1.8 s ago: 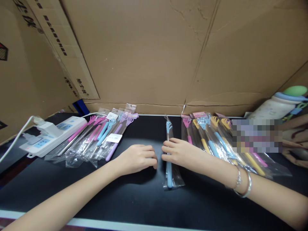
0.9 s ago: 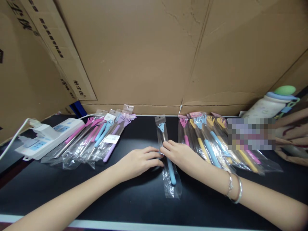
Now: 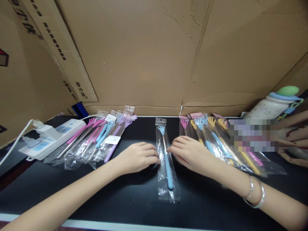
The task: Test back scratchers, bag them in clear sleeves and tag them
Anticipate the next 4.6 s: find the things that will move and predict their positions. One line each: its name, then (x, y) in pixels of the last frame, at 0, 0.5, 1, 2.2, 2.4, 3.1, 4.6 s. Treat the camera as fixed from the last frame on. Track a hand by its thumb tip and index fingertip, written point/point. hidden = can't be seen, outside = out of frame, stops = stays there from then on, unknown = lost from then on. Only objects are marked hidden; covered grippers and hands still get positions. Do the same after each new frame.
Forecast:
small white and pink paper tag: hidden hidden hidden (170, 114) (169, 114) (167, 118) (165, 117)
left hand: (154, 159)/(160, 161) (135, 118)/(134, 117) (139, 116)/(137, 118) (160, 122)/(163, 119) (159, 123)/(162, 120) (158, 119)/(161, 119) (161, 118)/(163, 122)
right hand: (175, 152)/(171, 154) (179, 151)/(176, 154) (178, 151)/(176, 152) (172, 112)/(172, 110) (170, 113)/(170, 111) (169, 117)/(169, 115) (168, 117)/(169, 116)

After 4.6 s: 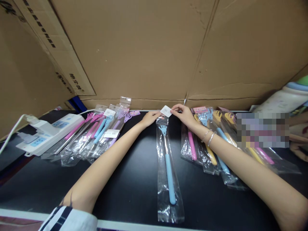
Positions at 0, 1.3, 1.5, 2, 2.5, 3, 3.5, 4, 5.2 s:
small white and pink paper tag: (167, 111) (166, 113) (166, 113) (165, 116) (164, 118) (164, 118) (164, 120) stops
left hand: (163, 112)/(165, 117) (163, 108)/(167, 113) (163, 108)/(168, 113) (164, 109)/(168, 113) (163, 111)/(168, 112) (161, 113)/(166, 108) (161, 114)/(165, 108) (162, 115)/(166, 109) (161, 114)/(164, 108)
right hand: (170, 111)/(171, 110) (171, 110)/(170, 110) (171, 111)/(170, 111) (170, 112)/(169, 113) (168, 115)/(167, 114) (168, 116)/(166, 114) (168, 117)/(164, 115) (168, 117)/(164, 116) (167, 119)/(165, 115)

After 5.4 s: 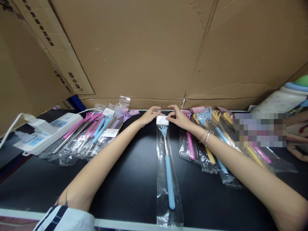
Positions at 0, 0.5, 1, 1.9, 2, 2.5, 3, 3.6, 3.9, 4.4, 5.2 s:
left hand: (161, 111)/(162, 109) (162, 117)/(164, 113) (161, 119)/(164, 114) (162, 121)/(164, 116) (162, 121)/(164, 116) (162, 120)/(165, 116) (161, 123)/(160, 119) (160, 122)/(160, 120) (158, 117)/(159, 118) stops
right hand: (166, 118)/(166, 110) (165, 119)/(165, 117) (165, 119)/(164, 118) (165, 120)/(164, 118) (166, 120)/(164, 118) (167, 120)/(164, 118) (165, 121)/(164, 119) (165, 121)/(164, 120) (169, 118)/(165, 118) stops

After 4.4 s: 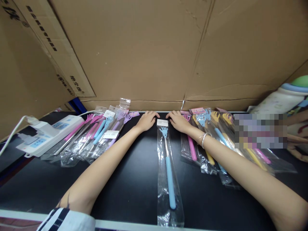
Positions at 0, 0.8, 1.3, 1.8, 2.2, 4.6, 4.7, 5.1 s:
blue back scratcher in clear sleeve: (168, 162) (168, 162) (171, 190) (165, 160) (168, 152) stops
small white and pink paper tag: (163, 123) (163, 123) (157, 140) (157, 121) (161, 117) stops
left hand: (154, 118)/(159, 117) (155, 120)/(160, 118) (154, 142)/(158, 135) (163, 144)/(162, 127) (164, 137)/(167, 122) unknown

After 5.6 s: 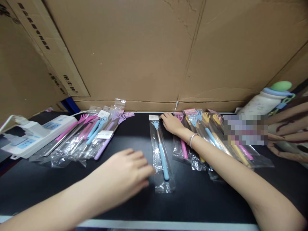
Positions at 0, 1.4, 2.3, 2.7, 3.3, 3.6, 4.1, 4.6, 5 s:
blue back scratcher in clear sleeve: (161, 151) (165, 156) (162, 155) (162, 155) (161, 155) (161, 155) (162, 155) (162, 156) (171, 161)
left hand: (140, 193)/(142, 185) (156, 126)/(154, 121) (152, 124)/(154, 121) (153, 125)/(154, 121) (151, 125)/(155, 121) stops
right hand: (164, 121)/(161, 119) (161, 119)/(160, 120) (161, 120)/(159, 120) (161, 121)/(159, 120) (161, 121)/(159, 120) (162, 122)/(159, 120) (163, 122)/(161, 121) (157, 141)/(151, 141) (151, 151)/(154, 142)

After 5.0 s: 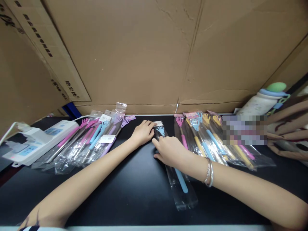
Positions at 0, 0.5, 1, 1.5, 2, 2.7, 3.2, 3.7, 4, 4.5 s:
blue back scratcher in clear sleeve: (174, 164) (179, 158) (182, 129) (218, 131) (218, 133) (223, 138) stops
small white and pink paper tag: (158, 124) (157, 122) (177, 94) (199, 102) (204, 105) (208, 105) stops
pink back scratcher in clear sleeve: (183, 137) (183, 137) (183, 137) (183, 137) (186, 142) (197, 130) (218, 126) (214, 133) (212, 130) (212, 130)
left hand: (152, 130)/(156, 125) (152, 129)/(155, 125) (159, 125)/(163, 119) (179, 150)/(182, 141) (176, 142)/(181, 139) (187, 122)/(194, 124) (203, 133)/(210, 133) (193, 145)/(197, 139) (158, 136)/(160, 134) (112, 145)/(107, 143)
right hand: (154, 154)/(156, 145) (170, 141)/(163, 133) (181, 117)/(182, 116) (213, 117)/(214, 118) (214, 123)/(217, 119) (200, 121)/(195, 122) (213, 120)/(213, 114) (211, 127)/(211, 124) (203, 132)/(201, 130) (175, 156)/(177, 161)

